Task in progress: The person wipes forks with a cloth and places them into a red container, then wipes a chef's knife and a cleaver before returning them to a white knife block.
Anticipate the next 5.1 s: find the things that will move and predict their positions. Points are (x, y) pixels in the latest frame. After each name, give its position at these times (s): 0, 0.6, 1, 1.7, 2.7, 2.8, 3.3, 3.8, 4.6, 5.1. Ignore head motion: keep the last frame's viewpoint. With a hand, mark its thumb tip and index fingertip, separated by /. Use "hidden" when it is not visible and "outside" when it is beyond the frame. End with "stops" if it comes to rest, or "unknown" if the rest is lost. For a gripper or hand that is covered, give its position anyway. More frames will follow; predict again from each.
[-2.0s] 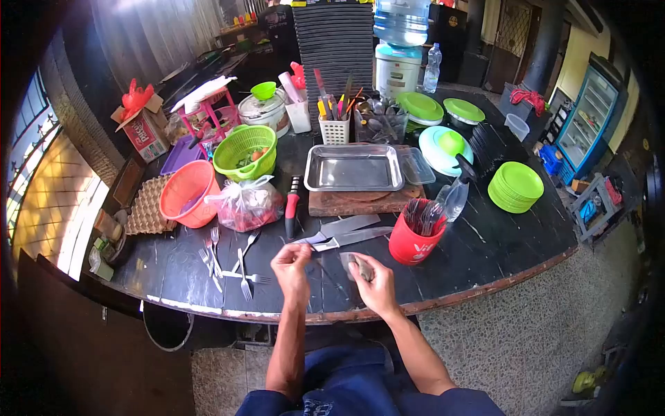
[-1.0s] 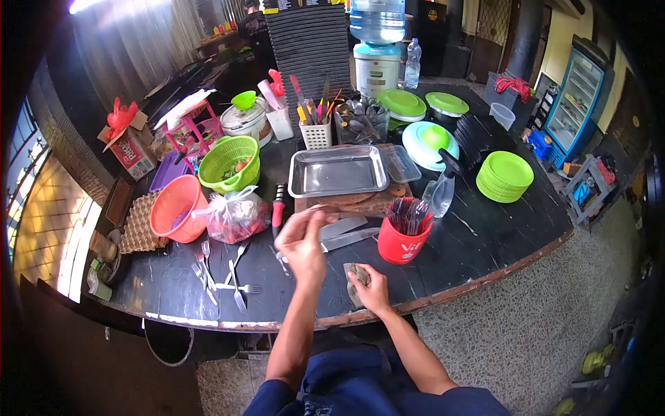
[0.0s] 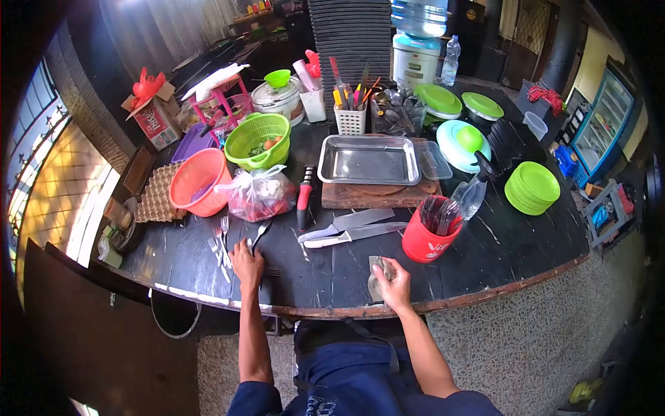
gray cloth: (378, 276) (378, 277) (379, 275) (380, 246) (376, 251) (374, 256) (378, 262) (379, 252) (362, 266) (353, 277)
metal fork: (261, 252) (272, 230) (280, 216) (366, 260) (361, 271) (360, 264) (361, 261) (354, 260) (349, 279) (337, 267)
left hand: (255, 247)/(246, 238) (264, 232)/(261, 231) (282, 226)/(281, 223) (363, 265)/(365, 260) (361, 269)/(362, 267) (358, 270)/(358, 269) (359, 269)/(359, 267) (354, 267)/(351, 264) (346, 252)/(346, 253) (327, 242)/(325, 246)
right hand: (375, 267)/(379, 260) (375, 267)/(380, 261) (377, 265)/(381, 259) (385, 253)/(376, 229) (380, 235)/(374, 236) (372, 240)/(371, 245) (376, 239)/(374, 247) (386, 235)/(383, 236) (348, 267)/(349, 259) (342, 279)/(346, 269)

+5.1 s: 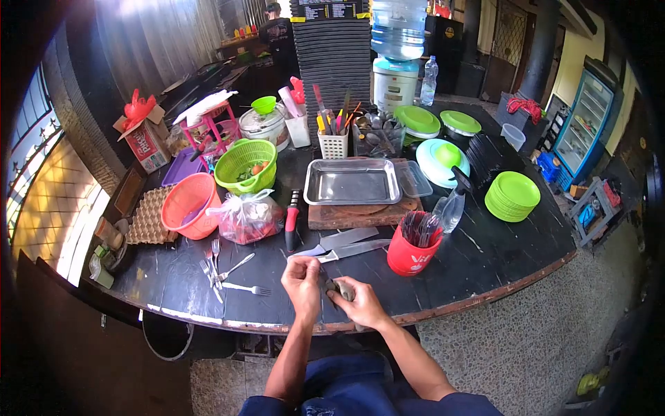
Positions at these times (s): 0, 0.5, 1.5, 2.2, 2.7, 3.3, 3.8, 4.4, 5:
gray cloth: (341, 290) (354, 299) (363, 277) (365, 286) (372, 290) (370, 287) (367, 289) (368, 289) (368, 276)
metal fork: (325, 279) (323, 272) (326, 274) (310, 250) (419, 224) hidden hidden hidden hidden
metal fork: (237, 265) (237, 265) (237, 265) (237, 265) (237, 265) (237, 265) (249, 265) (249, 237) (355, 269)
left hand: (315, 258)/(314, 262) (305, 249)/(308, 255) (310, 254)/(311, 262) (284, 238)/(289, 242) (416, 222)/(416, 217) (301, 251)/(299, 243) (246, 270)/(245, 262) (249, 237)/(247, 238) (355, 293)/(351, 296)
right hand: (331, 293)/(334, 283) (345, 292)/(347, 283) (354, 276)/(357, 262) (355, 290)/(358, 278) (364, 286)/(368, 278) (363, 284)/(367, 277) (362, 283)/(366, 276) (362, 283)/(366, 276) (358, 266)/(356, 271)

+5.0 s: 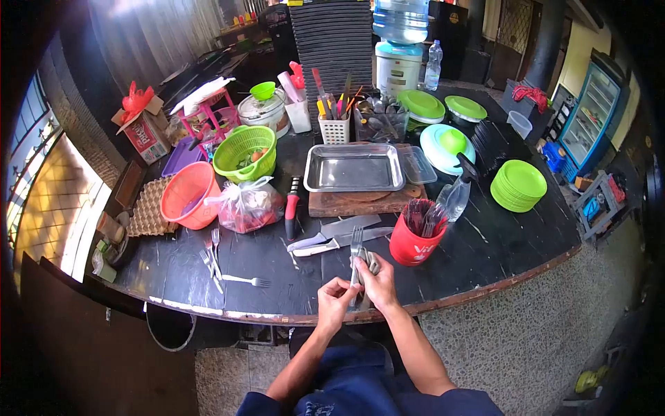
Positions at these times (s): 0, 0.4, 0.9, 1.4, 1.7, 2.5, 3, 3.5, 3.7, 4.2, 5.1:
gray cloth: (369, 267) (350, 283) (347, 307) (358, 276) (377, 261) (371, 257) (365, 274) (343, 285) (342, 290) (344, 281) (374, 275)
metal fork: (355, 260) (337, 271) (315, 269) (343, 276) (348, 272) (346, 278) (336, 287) (328, 277) (318, 269) (330, 275) (385, 207)
left hand: (356, 284)/(352, 288) (336, 258)/(335, 254) (297, 241)/(300, 237) (346, 278)/(354, 270) (350, 278)/(354, 265) (350, 274)/(351, 270) (342, 273)/(340, 274) (326, 261)/(323, 262) (313, 254)/(310, 255) (329, 268)/(324, 267) (377, 200)/(377, 198)
right hand: (359, 257)/(357, 261) (337, 277)/(338, 274) (334, 303)/(335, 296) (361, 278)/(349, 259) (376, 262)/(374, 242) (372, 245)/(375, 234) (363, 259)/(361, 249) (330, 288)/(332, 276) (331, 293)/(333, 280) (334, 284)/(335, 267) (367, 276)/(371, 267)

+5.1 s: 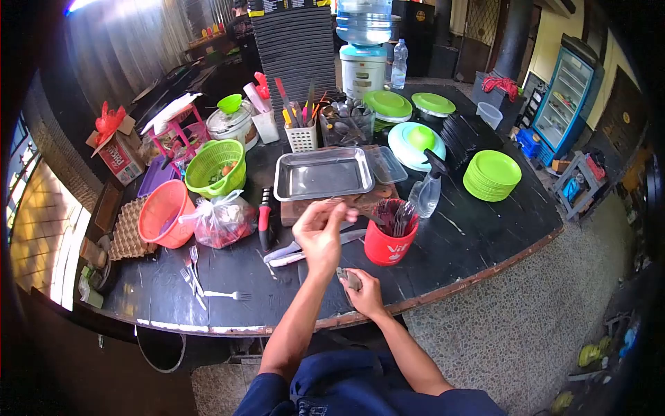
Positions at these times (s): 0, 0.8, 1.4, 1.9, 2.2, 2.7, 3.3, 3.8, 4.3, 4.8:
gray cloth: (350, 279) (349, 282) (348, 283) (354, 281) (344, 284) (347, 276) (339, 273) (340, 268) (336, 279) (327, 293)
metal fork: (226, 294) (226, 294) (233, 289) (289, 277) (325, 269) (328, 276) (325, 280) (324, 287) (319, 294) (305, 280)
left hand: (342, 205)/(341, 203) (258, 269)/(261, 261) (238, 296)/(236, 289) (306, 270)/(311, 264) (327, 264)/(331, 259) (332, 276)/(333, 268) (328, 280)/(334, 279) (329, 284)/(331, 283) (320, 279)/(321, 280) (307, 274)/(304, 269)
right hand: (343, 280)/(347, 271) (343, 280)/(348, 271) (342, 280)/(347, 271) (347, 275)/(351, 268) (347, 284)/(338, 266) (341, 276)/(341, 257) (337, 274)/(334, 251) (332, 266)/(335, 259) (320, 279)/(324, 268) (313, 291)/(314, 285)

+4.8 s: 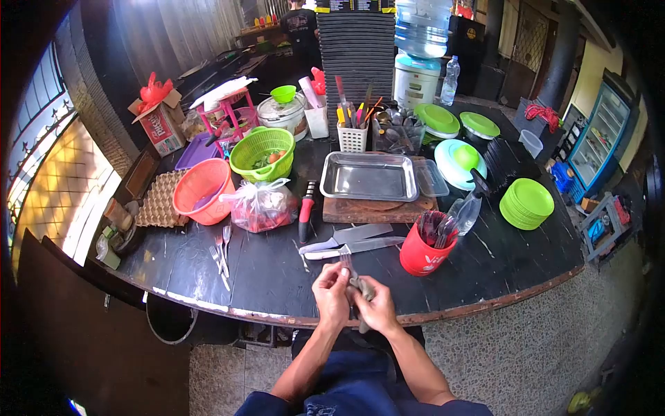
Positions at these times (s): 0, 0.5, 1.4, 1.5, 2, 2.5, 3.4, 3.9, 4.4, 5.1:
gray cloth: (362, 292) (365, 300) (347, 301) (348, 299) (367, 299) hidden hidden (366, 302) (365, 301) (367, 273)
metal fork: (349, 276) (320, 261) (332, 286) (326, 278) (361, 235) (431, 228) hidden hidden hidden hidden
metal fork: hidden hidden hidden hidden hidden hidden hidden hidden (282, 254) (355, 271)
bunch of metal forks: (222, 259) (222, 259) (222, 259) (222, 259) (222, 259) (222, 259) (221, 244) (271, 259) (295, 282) (295, 282)
left hand: (347, 270)/(345, 265) (312, 247)/(312, 246) (333, 273)/(330, 270) (323, 270)/(320, 268) (340, 230)/(338, 228) (426, 233)/(422, 227) (226, 251)/(215, 249) (270, 269)/(265, 264) (282, 259)/(282, 256) (360, 281)/(366, 280)
right hand: (349, 288)/(351, 282) (357, 291)/(358, 284) (336, 300)/(338, 289) (337, 302)/(338, 291) (362, 286)/(366, 277) (365, 291)/(369, 283) unknown

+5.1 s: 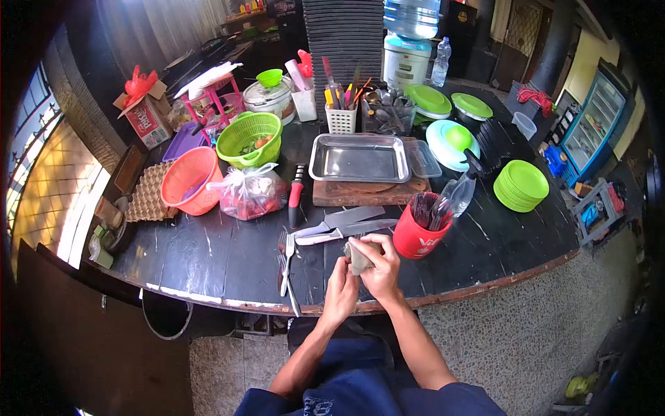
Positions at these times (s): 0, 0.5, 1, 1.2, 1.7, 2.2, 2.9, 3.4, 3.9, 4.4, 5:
gray cloth: (359, 258) (360, 272) (376, 251) (373, 255) (370, 258) (370, 254) (354, 271) (357, 287) (377, 255) (362, 266) (350, 282)
metal fork: (347, 256) (352, 253) (359, 265) (359, 268) (361, 268) (341, 261) (345, 255) (326, 251) (363, 267) (350, 275) (324, 256)
left hand: (353, 266)/(359, 265) (353, 264)/(360, 264) (360, 270)/(362, 282) (359, 273)/(361, 285) (358, 267)/(363, 273) (339, 250)/(339, 249) (339, 241)/(338, 239) (313, 237)/(314, 238) (364, 258)/(367, 258) (352, 258)/(352, 259) (313, 239)/(312, 240)
right hand: (359, 259)/(355, 238) (363, 267)/(361, 251) (377, 241)/(378, 237) (368, 251)/(369, 246) (368, 253)/(368, 252) (367, 245)/(366, 237) (342, 273)/(342, 264) (347, 288)/(349, 278) (368, 249)/(373, 238) (354, 264)/(362, 258) (340, 287)/(349, 275)

